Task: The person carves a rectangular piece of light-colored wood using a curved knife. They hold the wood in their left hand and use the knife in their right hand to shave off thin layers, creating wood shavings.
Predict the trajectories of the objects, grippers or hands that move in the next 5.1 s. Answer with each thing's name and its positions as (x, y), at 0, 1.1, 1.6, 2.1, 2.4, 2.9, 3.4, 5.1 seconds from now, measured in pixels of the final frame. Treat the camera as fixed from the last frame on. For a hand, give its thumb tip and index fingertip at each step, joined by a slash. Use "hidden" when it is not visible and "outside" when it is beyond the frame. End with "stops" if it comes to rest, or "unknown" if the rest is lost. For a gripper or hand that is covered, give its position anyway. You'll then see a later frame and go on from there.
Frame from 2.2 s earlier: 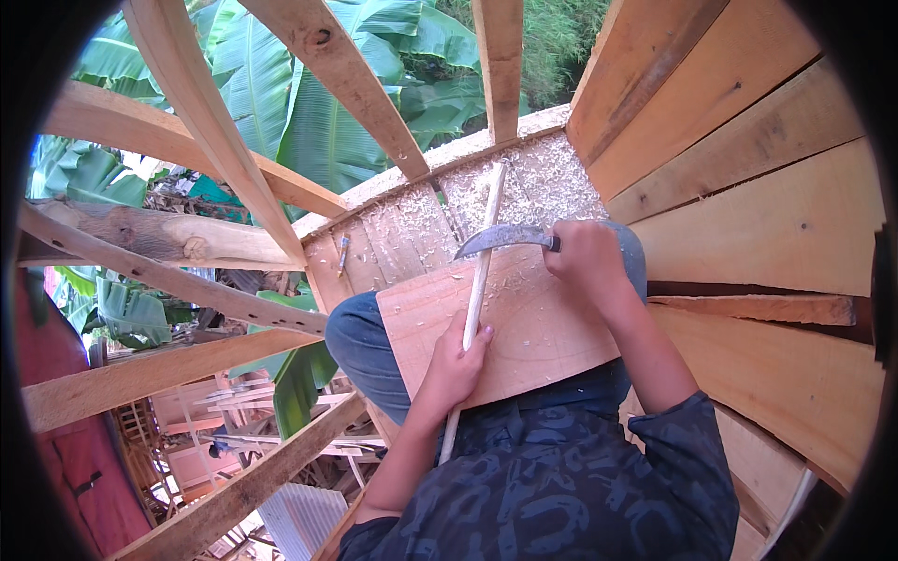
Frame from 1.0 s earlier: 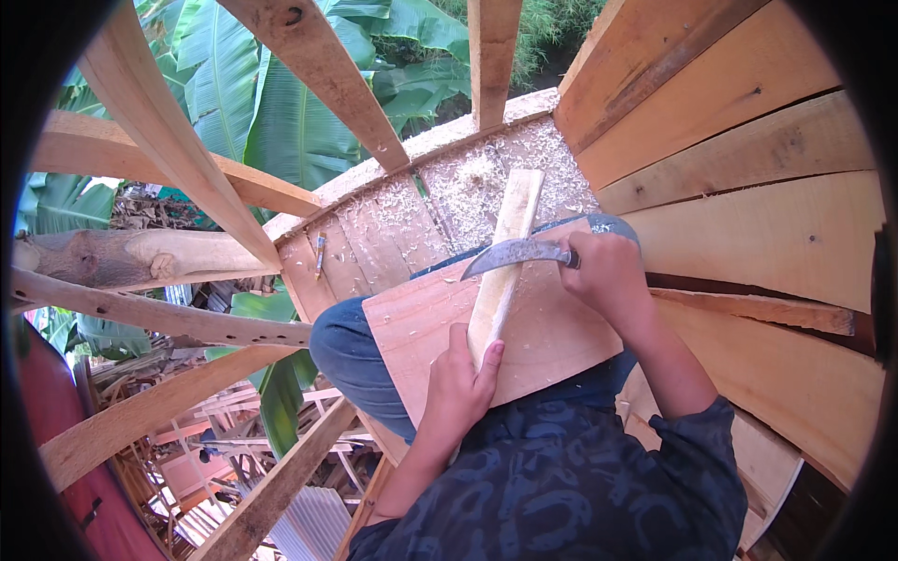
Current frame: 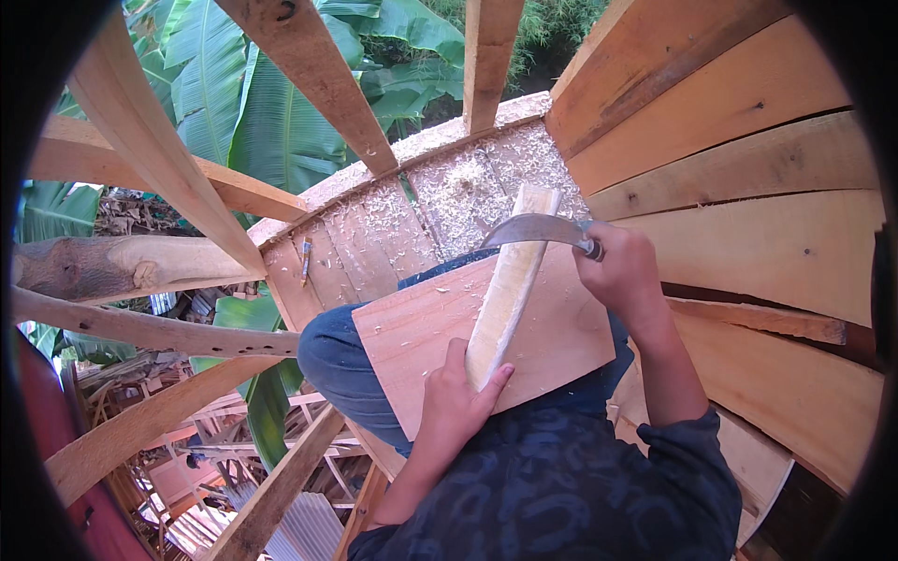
curved knife: (553, 229) (577, 213) (572, 232) (578, 245) (579, 239) (599, 202) (593, 200) (561, 234)
left hand: (506, 364)/(473, 354) (511, 365)/(476, 350) (512, 366)/(476, 349) (510, 368)/(474, 352) (508, 368)/(474, 351) (508, 371)/(472, 354) (507, 374)/(477, 354) (485, 376)/(469, 356)
right hand: (578, 242)/(583, 241) (602, 225)/(610, 231) (601, 244)/(610, 249) (605, 265)/(611, 265) (608, 252)/(615, 249) (618, 230)/(625, 237) (614, 211)/(624, 221) (582, 244)/(587, 246)

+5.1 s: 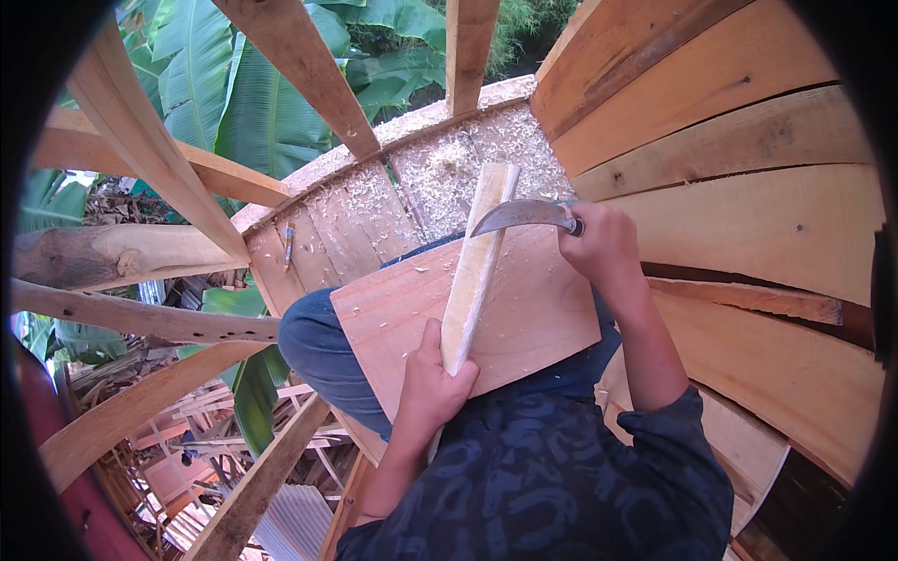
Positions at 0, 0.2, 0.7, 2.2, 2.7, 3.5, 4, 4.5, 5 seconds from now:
light-colored wood strip: (469, 288) (468, 284) (449, 289) (451, 292) (434, 324) (435, 316) (432, 278) (471, 295) (461, 296)
curved knife: (543, 212) (541, 203) (555, 199) (519, 206) (572, 143) (564, 158) (525, 210) (509, 248) (496, 261)
left hand: (466, 358)/(450, 338) (464, 357)/(449, 333) (449, 370)/(442, 357) (456, 375)/(446, 362) (445, 406)/(434, 395) (449, 405)/(442, 393) (442, 311)/(462, 301) (478, 338)/(472, 339) (469, 333)/(474, 332)
right hand: (565, 222)/(570, 224) (566, 209)/(574, 214) (563, 219)/(571, 229) (539, 205)/(543, 214) (572, 175)/(572, 187) (567, 188)/(573, 200) (526, 246)/(539, 252) (532, 273)/(534, 272) (525, 272)/(535, 271)

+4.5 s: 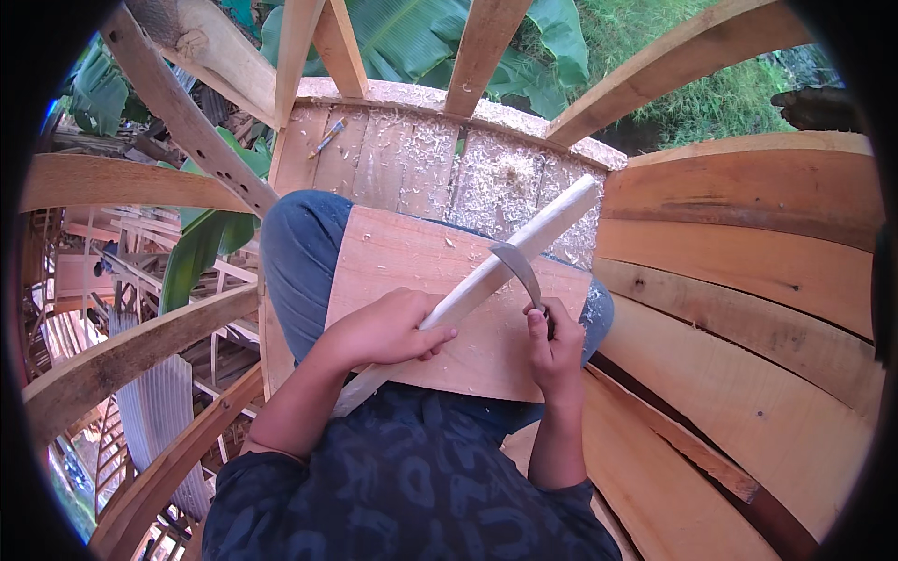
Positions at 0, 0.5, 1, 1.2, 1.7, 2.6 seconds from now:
curved knife: (526, 276) (508, 280) (493, 291) (488, 289) (495, 278) (494, 282)
left hand: (452, 333)/(442, 331) (449, 325)/(450, 326) (451, 332)/(459, 337) (454, 329)/(460, 338) (455, 322)/(445, 340) (448, 325)/(450, 331)
right hand: (532, 309)/(531, 310) (526, 305)/(534, 310) (502, 320)/(518, 329) (498, 317)/(518, 331) (511, 299)/(530, 313) (506, 303)/(534, 314)

